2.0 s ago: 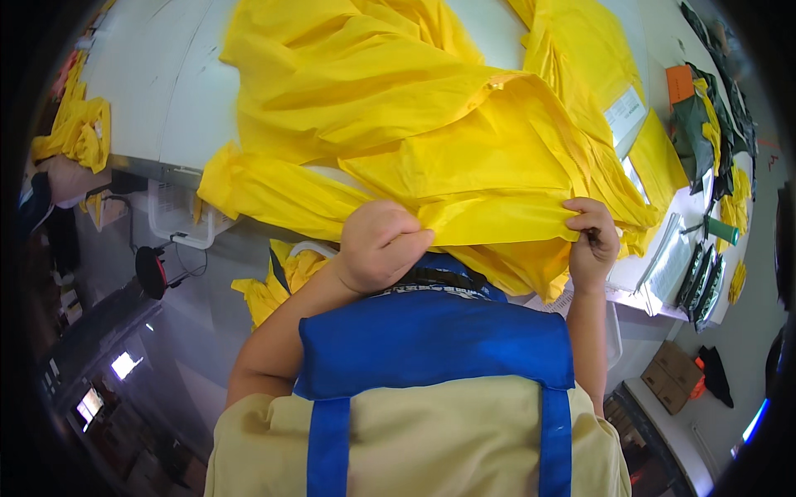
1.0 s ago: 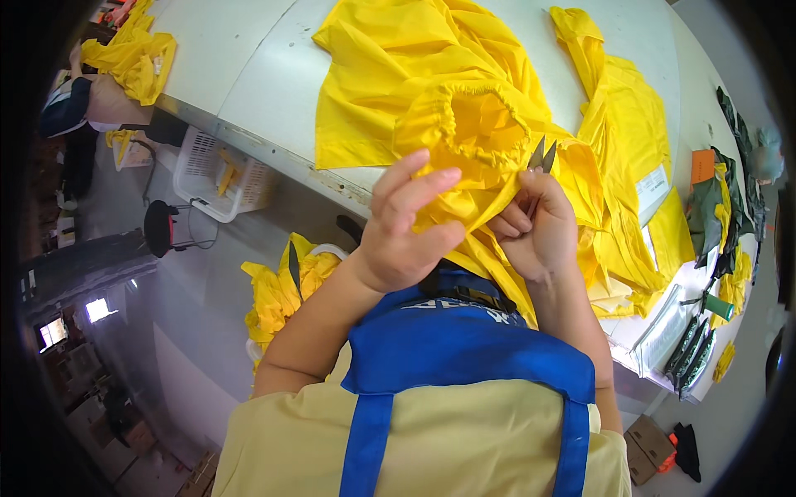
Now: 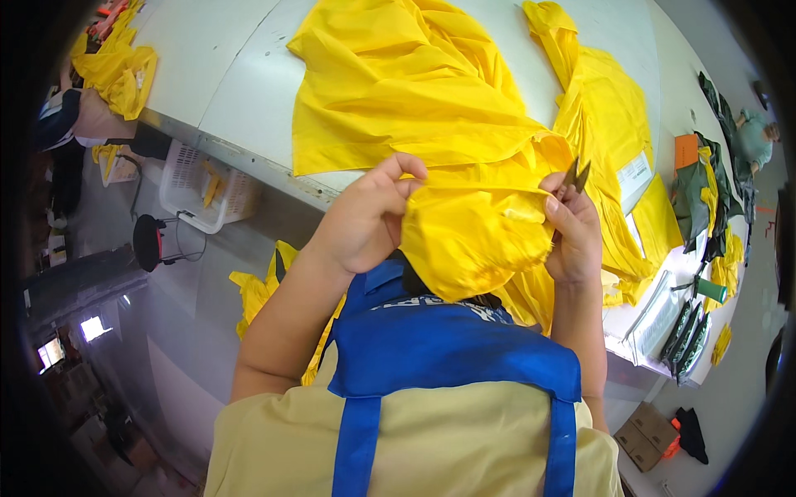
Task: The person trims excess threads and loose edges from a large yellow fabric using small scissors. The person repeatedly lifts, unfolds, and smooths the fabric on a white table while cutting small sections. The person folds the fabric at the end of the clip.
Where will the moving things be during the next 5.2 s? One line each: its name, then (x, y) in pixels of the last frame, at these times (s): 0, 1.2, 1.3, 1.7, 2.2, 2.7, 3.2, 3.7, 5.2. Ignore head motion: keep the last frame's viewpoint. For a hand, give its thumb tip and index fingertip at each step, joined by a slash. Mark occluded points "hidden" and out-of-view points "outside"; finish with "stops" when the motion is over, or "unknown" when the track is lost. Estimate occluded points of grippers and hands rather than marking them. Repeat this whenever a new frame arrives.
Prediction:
large yellow raincoat: (448, 143) (467, 119) (466, 119) (466, 119) (468, 121) (469, 121) (452, 144) (435, 135) (431, 138)
small metal thread scissors: (572, 183) (545, 223) (561, 214) (570, 210) (532, 222) (529, 221) (568, 210) (586, 205) (560, 153)
left hand: (410, 204)/(423, 171) (493, 221)/(504, 191) (495, 222)/(504, 195) (491, 212)/(498, 197) (499, 220)/(505, 202) (493, 221)/(509, 198) (366, 201)/(381, 173) (307, 109)/(280, 90) (448, 36)/(474, 38)
right hand: (544, 201)/(540, 179) (524, 212)/(528, 199) (522, 213)/(532, 204) (546, 223)/(560, 190) (527, 236)/(548, 215) (525, 235)/(547, 215) (601, 168)/(604, 162) (573, 212)/(584, 220) (557, 159)/(555, 150)

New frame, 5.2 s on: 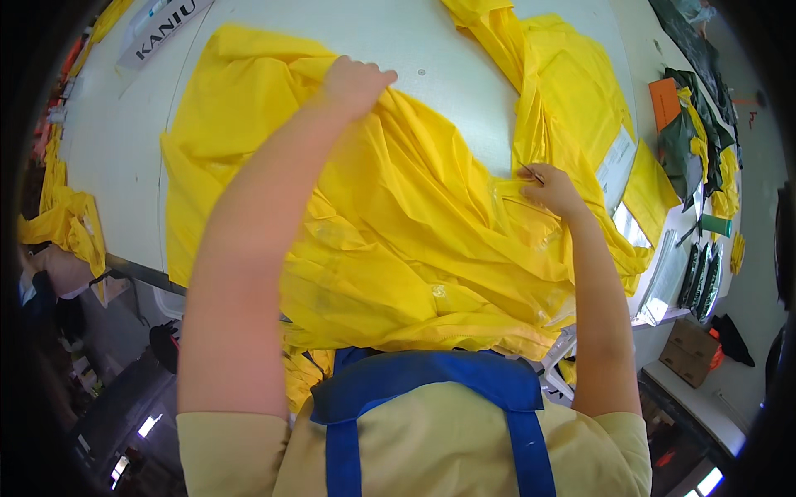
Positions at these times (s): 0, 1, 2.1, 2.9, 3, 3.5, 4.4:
large yellow raincoat: (386, 217) (394, 229) (422, 257) (415, 244) (415, 247) (413, 249) (421, 244)
small metal thread scissors: (532, 175) (527, 346) (576, 216) (541, 296) (538, 302) (546, 238) (581, 239)
left hand: (362, 86)/(394, 71) (353, 204)/(351, 172) (383, 288)/(400, 248) (526, 263)/(507, 242) (522, 263)/(503, 244) (515, 273)/(502, 262) (526, 265)/(545, 259)
right hand: (530, 185)/(525, 172) (528, 349)/(522, 341) (561, 225)/(558, 227) (517, 298)/(525, 295) (526, 301)/(527, 289) (538, 252)/(545, 234) (566, 258)/(562, 242)

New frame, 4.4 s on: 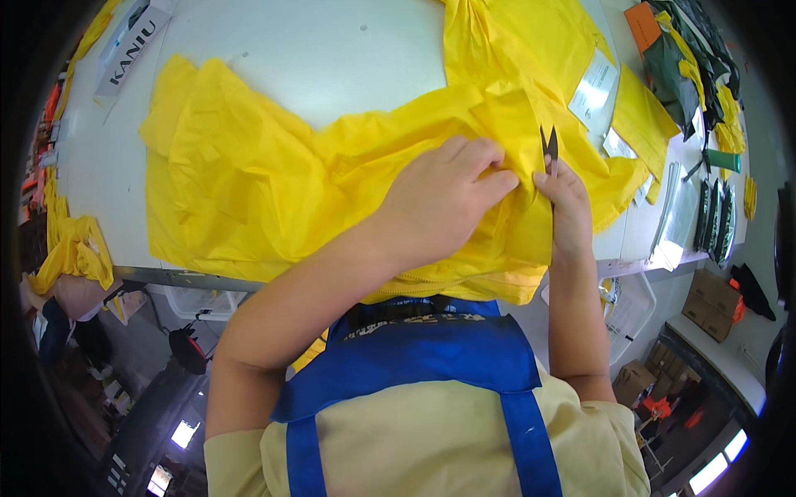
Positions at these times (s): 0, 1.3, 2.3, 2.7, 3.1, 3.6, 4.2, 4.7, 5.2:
large yellow raincoat: (361, 180) (375, 173) (262, 221) (246, 258) (259, 257) (255, 254) (254, 246) (259, 232) (312, 184)
small metal thread scissors: (550, 152) hidden (576, 203) (579, 197) (451, 338) (495, 280) (440, 311) (454, 314) (618, 92)
left hand: (481, 184)/(501, 173) (350, 100)/(352, 87) (359, 256)/(375, 218) (371, 305)/(385, 265) (392, 312)/(402, 291) (383, 304)/(382, 294) (374, 302)/(380, 298) (374, 303)/(379, 295) (360, 254)/(330, 190)
right hand: (536, 175)/(528, 158) (412, 50)/(399, 41) (512, 221)/(518, 197) (549, 242)/(566, 218) (455, 311)/(414, 313) (452, 306)/(461, 287) (427, 327)/(445, 296) (430, 324)/(451, 296) (618, 61)/(608, 40)

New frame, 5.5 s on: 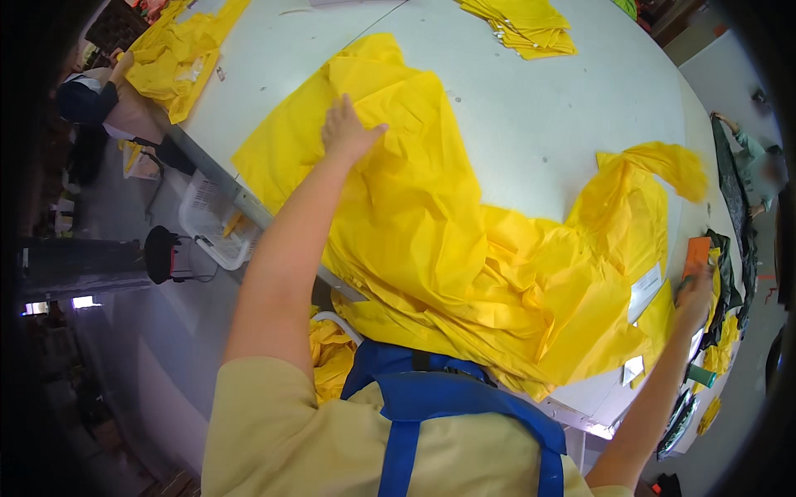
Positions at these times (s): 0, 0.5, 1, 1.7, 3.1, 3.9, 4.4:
large yellow raincoat: (442, 242) (453, 190) (454, 210) (464, 214) (442, 240) (414, 222) (436, 202)
small metal thread scissors: (688, 283) (507, 137) (525, 151) (594, 238) (537, 248) (451, 233) (453, 242)
left hand: (382, 130)/(349, 104) (476, 230)/(492, 212) (430, 148)/(439, 118) (451, 280)/(450, 260) (367, 287)/(352, 271) (353, 236)/(350, 234) (404, 253)/(398, 249)
right hand: (705, 269)/(698, 261) (479, 140)/(489, 138) (510, 163)/(495, 158) (575, 234)/(574, 220) (513, 273)/(510, 262) (426, 253)/(434, 249) (430, 258)/(439, 256)

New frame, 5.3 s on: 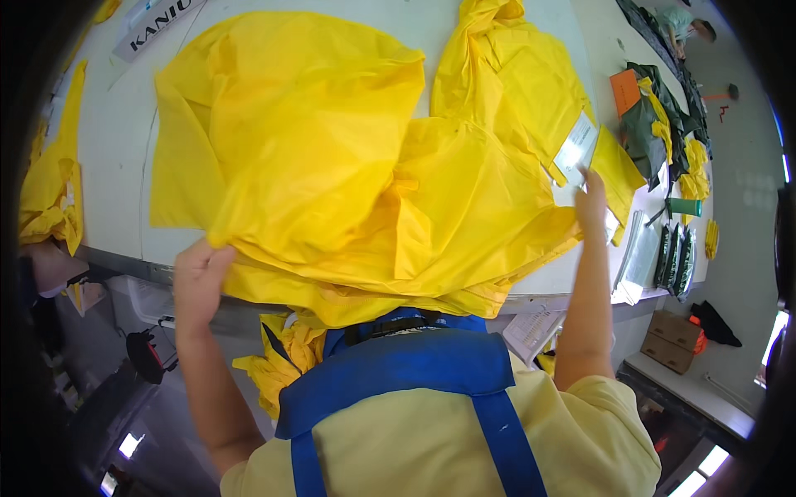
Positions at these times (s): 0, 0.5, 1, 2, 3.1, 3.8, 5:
large yellow raincoat: (379, 186) (382, 180) (363, 164) (305, 172) (325, 154) (380, 164) (379, 176)
small metal thread scissors: (583, 178) (568, 237) (536, 223) (328, 155) (333, 175) (567, 215) (519, 220)
left hand: (235, 250)/(236, 238) (110, 143)/(118, 126) (175, 108)/(179, 97) (217, 153)/(212, 115) (243, 164)/(228, 110) (119, 109)/(121, 79) (434, 226)/(427, 222)
right hand: (569, 191)/(567, 165) (559, 247)/(562, 229) (544, 201)/(574, 197) (298, 168)/(295, 153) (304, 195)/(319, 191) (558, 226)/(567, 230) (517, 227)/(523, 225)

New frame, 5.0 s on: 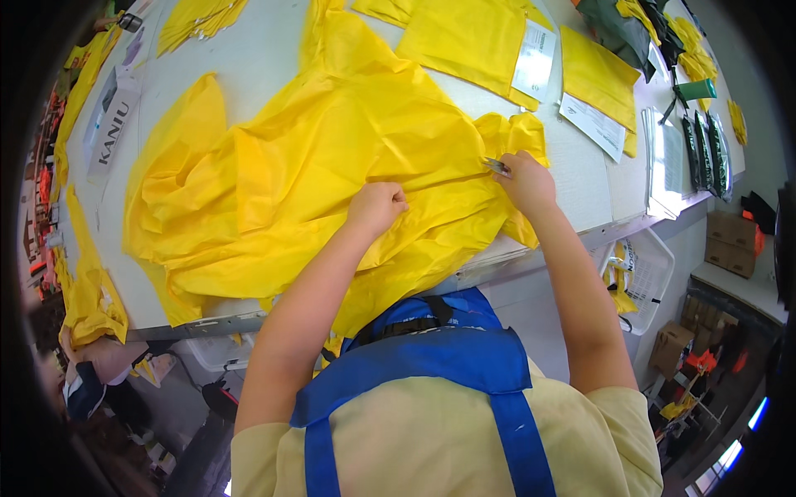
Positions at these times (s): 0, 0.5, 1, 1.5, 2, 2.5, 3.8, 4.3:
large yellow raincoat: (330, 180) (338, 179) (332, 182) (324, 179) (317, 184) (267, 224) (222, 246) (241, 236)
small metal thread scissors: (499, 166) (510, 149) (577, 124) (418, 194) (419, 193) (389, 192) (274, 263) (314, 209)
left hand: (406, 207)/(398, 204) (419, 206)/(405, 204) (303, 240)/(298, 233) (325, 232)/(320, 228) (329, 233)/(322, 229) (249, 288)/(246, 285) (244, 285)/(235, 276) (226, 326)/(209, 333)
right hand: (498, 175)/(506, 171) (508, 163)/(515, 154) (564, 130)/(568, 127) (413, 207)/(417, 195) (417, 208)/(423, 194) (381, 199)/(380, 187) (263, 275)/(259, 266) (308, 227)/(309, 221)

